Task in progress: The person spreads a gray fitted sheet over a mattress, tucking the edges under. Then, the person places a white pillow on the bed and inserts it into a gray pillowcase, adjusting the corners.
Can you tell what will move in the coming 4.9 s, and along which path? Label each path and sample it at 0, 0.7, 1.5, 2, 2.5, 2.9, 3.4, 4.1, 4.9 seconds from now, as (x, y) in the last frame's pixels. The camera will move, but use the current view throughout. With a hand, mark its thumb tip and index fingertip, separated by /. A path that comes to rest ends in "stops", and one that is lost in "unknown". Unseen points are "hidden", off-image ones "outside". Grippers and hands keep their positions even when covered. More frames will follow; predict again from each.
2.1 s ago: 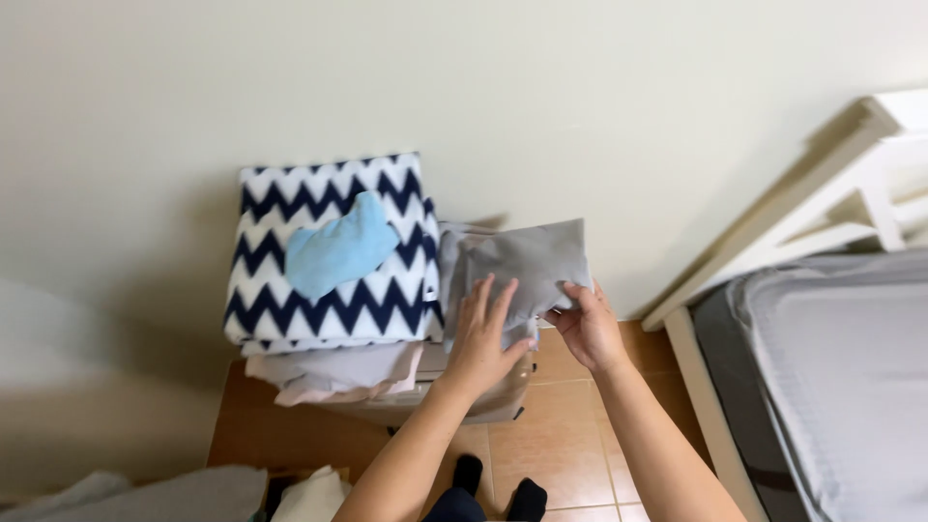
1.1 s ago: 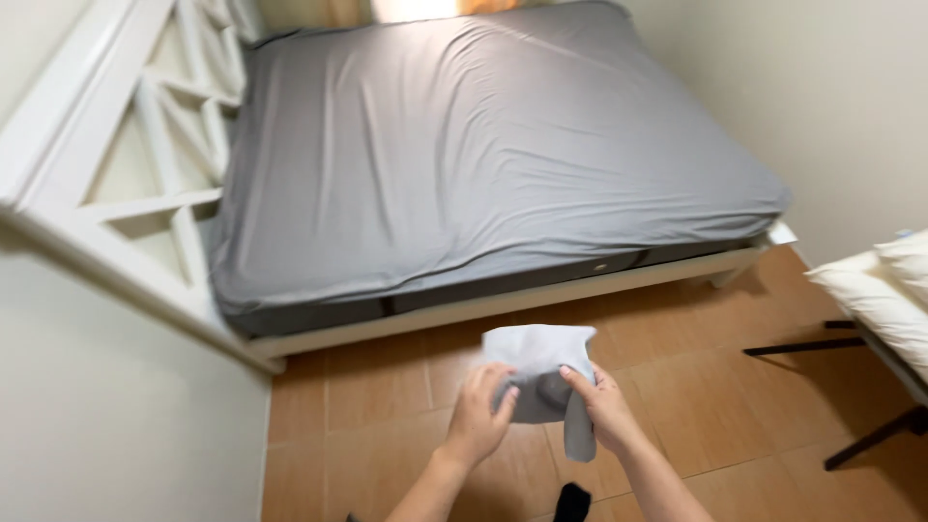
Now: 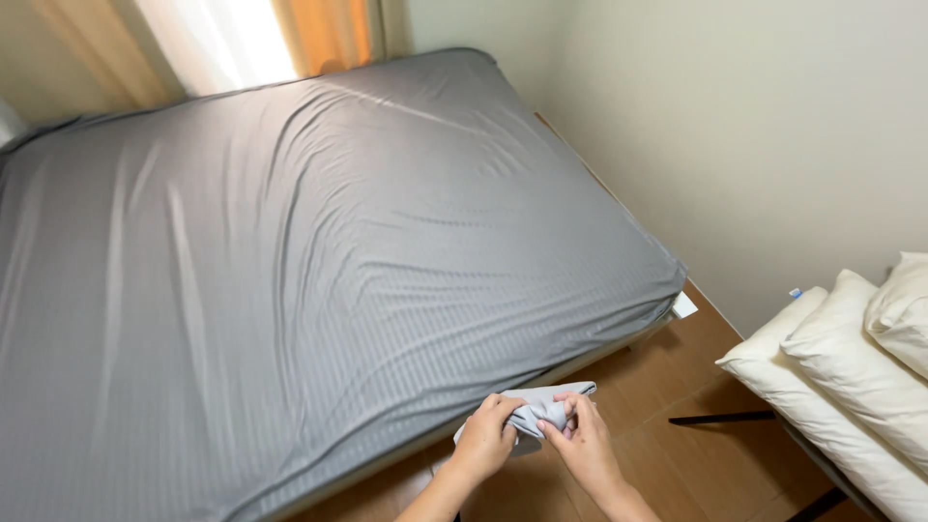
light gray folded pillowcase: (536, 413) (544, 280) (574, 160) stops
gray striped fitted sheet: (304, 276) (304, 276) (304, 276) (338, 294) (360, 269) (337, 268) (336, 240) (372, 220) (392, 203)
left hand: (510, 426)/(524, 403) (572, 285)/(588, 269) (493, 307)/(493, 298) (440, 373)/(433, 347) (427, 363)/(432, 364) (456, 384)/(450, 381) (461, 330)/(458, 306) (470, 320)/(476, 317) (530, 284)/(526, 258)
right hand: (541, 420)/(560, 405) (587, 296)/(579, 279) (522, 341)/(516, 346) (495, 344)/(489, 348) (507, 336)/(511, 336) (513, 359)/(519, 356) (513, 357)/(517, 355) (526, 350)/(526, 352) (536, 311)/(536, 314)

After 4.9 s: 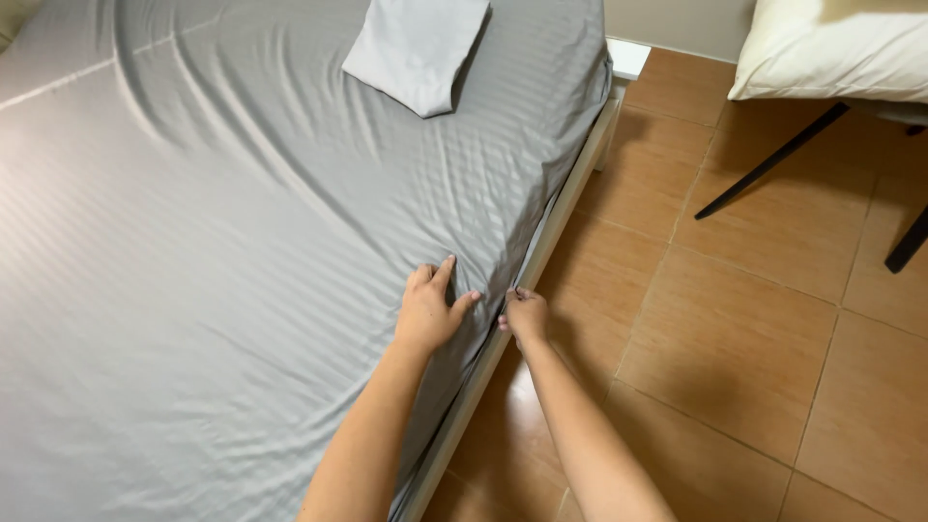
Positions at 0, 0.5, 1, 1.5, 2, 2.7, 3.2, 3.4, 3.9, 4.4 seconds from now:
gray striped fitted sheet: (246, 239) (281, 222) (311, 164) (324, 150) (310, 122) (274, 113) (301, 130) (303, 131) (269, 168) (249, 188)
left hand: (477, 296)/(449, 255) (536, 247)/(519, 213) (562, 215)/(567, 157) (572, 165)/(562, 137) (567, 170)/(556, 128) (573, 160)/(564, 120) (581, 130)/(585, 94) (582, 124)/(587, 94) (511, 248)/(504, 207) (449, 347)/(442, 292)
right hand: (509, 289)/(512, 288) (529, 309)/(532, 319) (576, 238)/(586, 231) (600, 191)/(596, 194) (625, 181)/(604, 190) (626, 155)/(622, 160) (616, 208)/(611, 194) (596, 190)/(590, 187) (524, 299)/(530, 290) (516, 307)/(523, 294)

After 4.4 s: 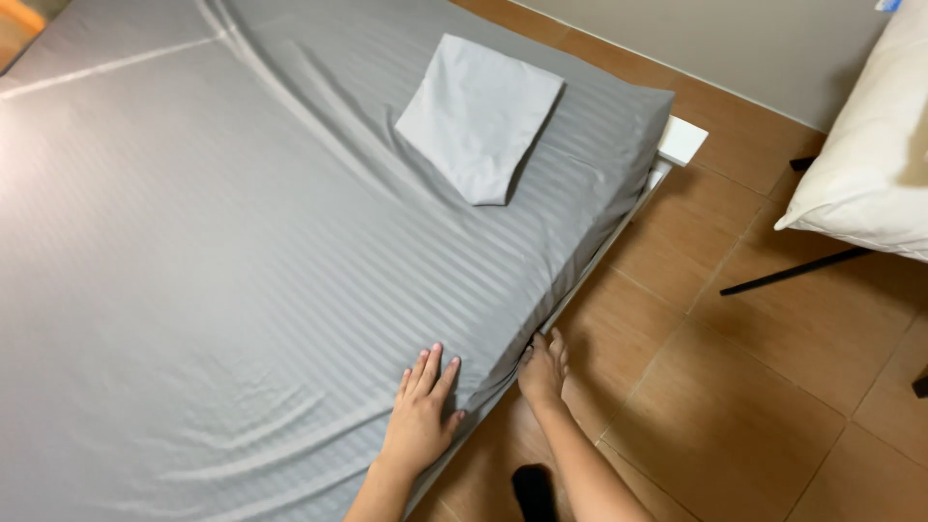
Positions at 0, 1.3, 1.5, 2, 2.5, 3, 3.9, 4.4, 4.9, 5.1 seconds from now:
gray striped fitted sheet: (268, 239) (236, 357) (213, 411) (216, 409) (211, 434) (189, 455) outside outside outside outside
left hand: (460, 414)/(456, 357) outside/(426, 477) outside/(418, 504) outside outside outside outside outside outside outside
right hand: (527, 353)/(534, 338) (482, 474)/(487, 470) outside/(467, 500) outside outside outside outside outside outside outside

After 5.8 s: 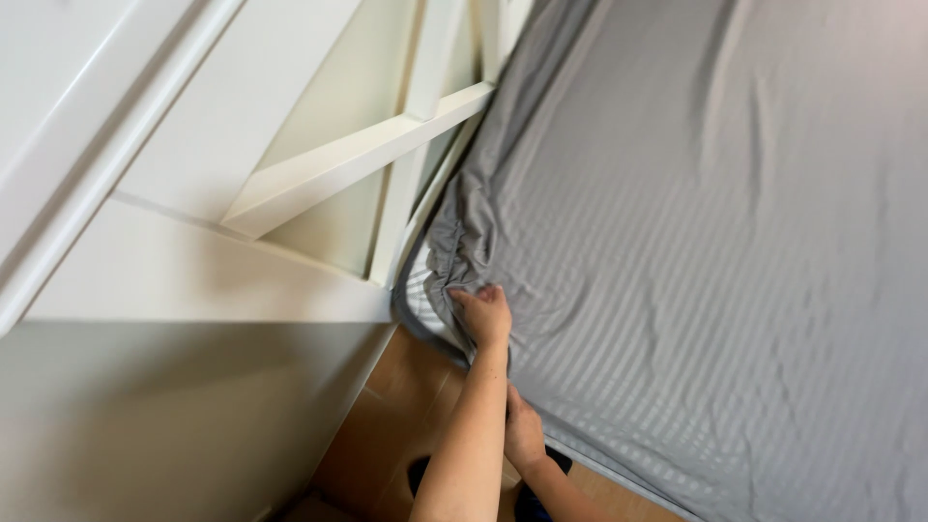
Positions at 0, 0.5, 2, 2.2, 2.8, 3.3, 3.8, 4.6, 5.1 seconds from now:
gray striped fitted sheet: (710, 254) (607, 262) (539, 250) (534, 241) (538, 228) (561, 242) (659, 259) outside outside
left hand: (496, 287)/(447, 291) (438, 289)/(434, 269) (405, 329)/(402, 312) (400, 332)/(380, 306) (402, 329)/(390, 302) (400, 326)/(398, 309) (493, 341)/(485, 318) (523, 370)/(526, 369) (711, 466)/(718, 455)
right hand: (492, 405)/(500, 376) (500, 380)/(488, 359) (404, 261)/(402, 256) (401, 250)/(410, 250) (415, 251)/(409, 221) (382, 309)/(375, 276) (577, 407)/(590, 389) (646, 443)/(650, 436) outside/(852, 519)

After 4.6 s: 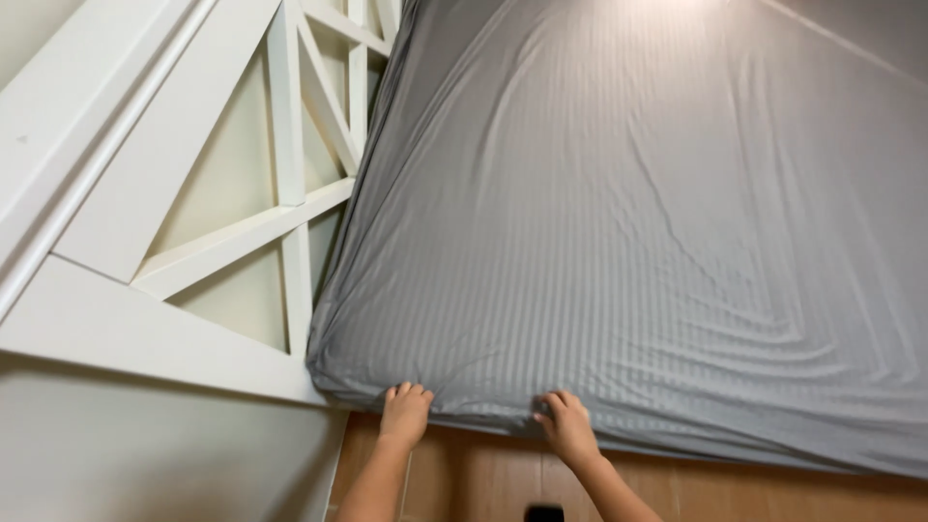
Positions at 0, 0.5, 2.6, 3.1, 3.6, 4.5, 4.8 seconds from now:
gray striped fitted sheet: (638, 225) (666, 220) (708, 105) stops
left hand: (423, 403)/(427, 402) (593, 409)/(595, 397) unknown
right hand: (537, 414)/(538, 407) (702, 420)/(705, 399) unknown

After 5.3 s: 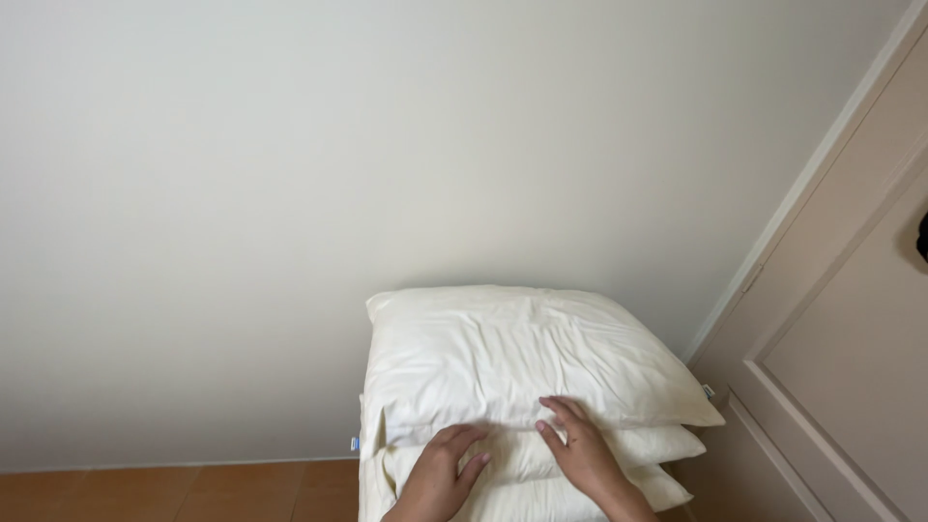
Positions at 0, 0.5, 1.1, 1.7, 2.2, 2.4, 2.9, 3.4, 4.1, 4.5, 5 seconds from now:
white pillow: (529, 360) (479, 329) (435, 312) (439, 297) (244, 473) outside outside outside stops
left hand: (485, 456)/(482, 432) (481, 310)/(463, 294) (414, 288)/(411, 295) (425, 314)/(424, 318) outside outside unknown
right hand: (537, 421)/(539, 397) (535, 321)/(528, 326) (474, 279)/(458, 309) (471, 277)/(470, 300) (258, 433)/(258, 484) outside outside outside outside outside outside

